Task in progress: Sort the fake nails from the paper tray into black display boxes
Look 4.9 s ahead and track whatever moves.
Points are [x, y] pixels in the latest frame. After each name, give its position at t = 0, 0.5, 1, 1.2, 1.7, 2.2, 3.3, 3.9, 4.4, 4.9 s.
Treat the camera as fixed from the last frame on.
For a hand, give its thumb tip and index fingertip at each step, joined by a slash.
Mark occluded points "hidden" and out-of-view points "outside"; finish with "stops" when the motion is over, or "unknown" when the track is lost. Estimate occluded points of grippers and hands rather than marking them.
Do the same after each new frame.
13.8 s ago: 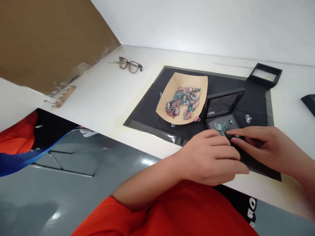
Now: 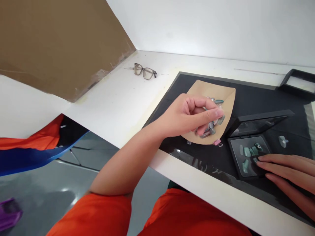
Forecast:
long grey-green fake nail: [220, 120] [218, 117] [216, 104] [235, 120] [303, 191] outside outside outside outside hidden
left hand: [243, 121]/[214, 123] [229, 104]/[210, 120] [227, 90]/[208, 115] [258, 103]/[228, 124] outside/[297, 193] outside/[303, 223] outside/[307, 229] outside unknown

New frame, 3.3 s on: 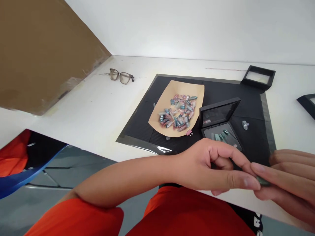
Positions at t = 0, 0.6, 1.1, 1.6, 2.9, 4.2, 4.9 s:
long grey-green fake nail: [262, 181] [266, 185] [269, 183] hidden [230, 144] hidden hidden
left hand: [263, 203]/[248, 184] [262, 190]/[252, 183] [286, 199]/[250, 197] [289, 200]/[241, 200] unknown
right hand: [253, 188]/[237, 162] [267, 219]/[257, 181] [253, 188]/[251, 181] unknown

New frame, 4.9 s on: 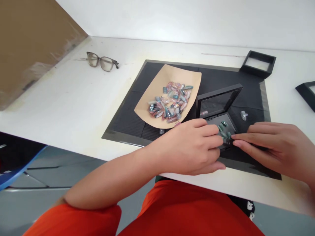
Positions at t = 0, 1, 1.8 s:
left hand: [228, 168]/[210, 153] [222, 159]/[210, 150] [230, 174]/[223, 145]
right hand: [237, 142]/[232, 143] [234, 142]/[225, 138] [231, 145]/[221, 140]

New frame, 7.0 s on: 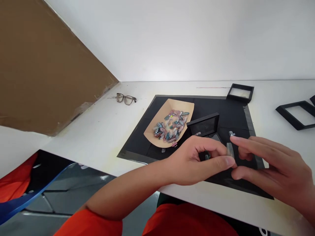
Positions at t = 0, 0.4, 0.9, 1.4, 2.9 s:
long grey-green fake nail: [230, 152] [227, 150] [229, 154] [224, 154] [221, 153]
left hand: [241, 166]/[223, 173] [246, 161]/[218, 172] [251, 169]/[221, 176] [199, 141]/[178, 164] [208, 123]/[204, 122]
right hand: [234, 164]/[226, 133] [233, 158]/[218, 143] [230, 159]/[215, 145] [223, 160]/[221, 151] [234, 140]/[232, 128]

